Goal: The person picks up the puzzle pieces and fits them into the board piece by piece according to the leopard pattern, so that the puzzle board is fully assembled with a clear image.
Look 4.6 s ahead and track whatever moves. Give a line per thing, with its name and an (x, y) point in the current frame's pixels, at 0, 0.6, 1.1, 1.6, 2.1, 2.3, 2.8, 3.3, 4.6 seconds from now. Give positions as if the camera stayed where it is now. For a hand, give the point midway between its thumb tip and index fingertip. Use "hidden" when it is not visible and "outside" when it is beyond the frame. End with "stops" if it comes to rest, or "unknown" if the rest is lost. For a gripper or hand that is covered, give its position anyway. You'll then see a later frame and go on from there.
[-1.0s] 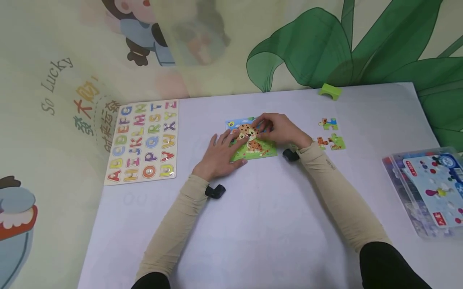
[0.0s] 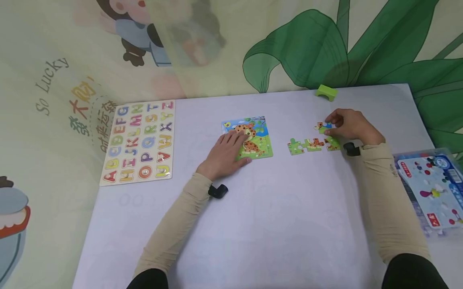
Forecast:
blue, green and orange jigsaw piece: (325, 127) (320, 127) (312, 124) (276, 122) (260, 131) stops
right hand: (326, 127) (323, 126) (315, 123) (279, 119) (264, 131) (261, 134) (259, 136) (261, 132) (296, 148)

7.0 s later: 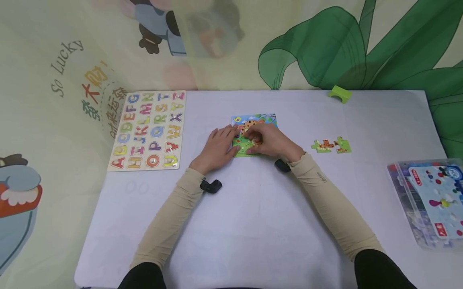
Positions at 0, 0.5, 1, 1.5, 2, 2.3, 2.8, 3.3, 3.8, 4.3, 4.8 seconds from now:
jigsaw piece with orange leopard body: (323, 146) (323, 146) (324, 146) (325, 146) (324, 145) (320, 146) (313, 143) (313, 144) (305, 136) (269, 142) (259, 144)
left hand: (239, 139) (240, 139) (243, 144) stops
right hand: (245, 145) (246, 145) (291, 132) (321, 144) (321, 147) (316, 148) (314, 143) (315, 143) (309, 137) (272, 140) (258, 145)

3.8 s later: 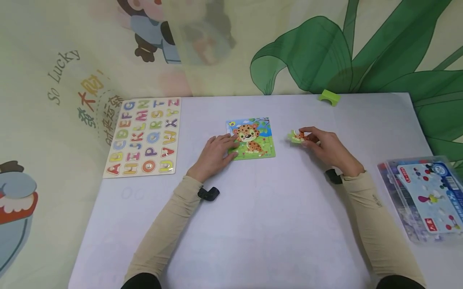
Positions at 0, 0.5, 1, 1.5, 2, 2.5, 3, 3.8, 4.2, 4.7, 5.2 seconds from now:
jigsaw piece with orange leopard body: (297, 137) (263, 143) (253, 147) stops
left hand: (237, 150) (238, 150) (237, 150) (241, 152) (241, 153) (242, 153) (247, 155) (252, 157) (258, 159) stops
right hand: (301, 138) (265, 142) (252, 147) (253, 147) (254, 149) (255, 145) (266, 143) (329, 148) (330, 146) (332, 147) (327, 147)

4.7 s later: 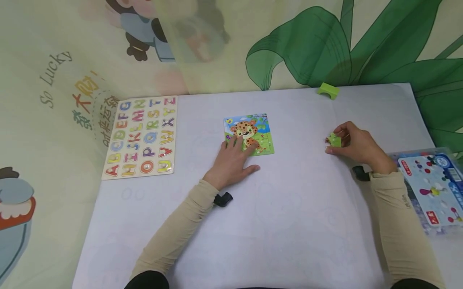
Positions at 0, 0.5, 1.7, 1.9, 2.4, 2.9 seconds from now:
green corner jigsaw piece with orange tail: (334, 140) (330, 140) (266, 143) stops
right hand: (332, 142) (326, 142) (263, 145) (264, 144) (266, 143) (267, 140)

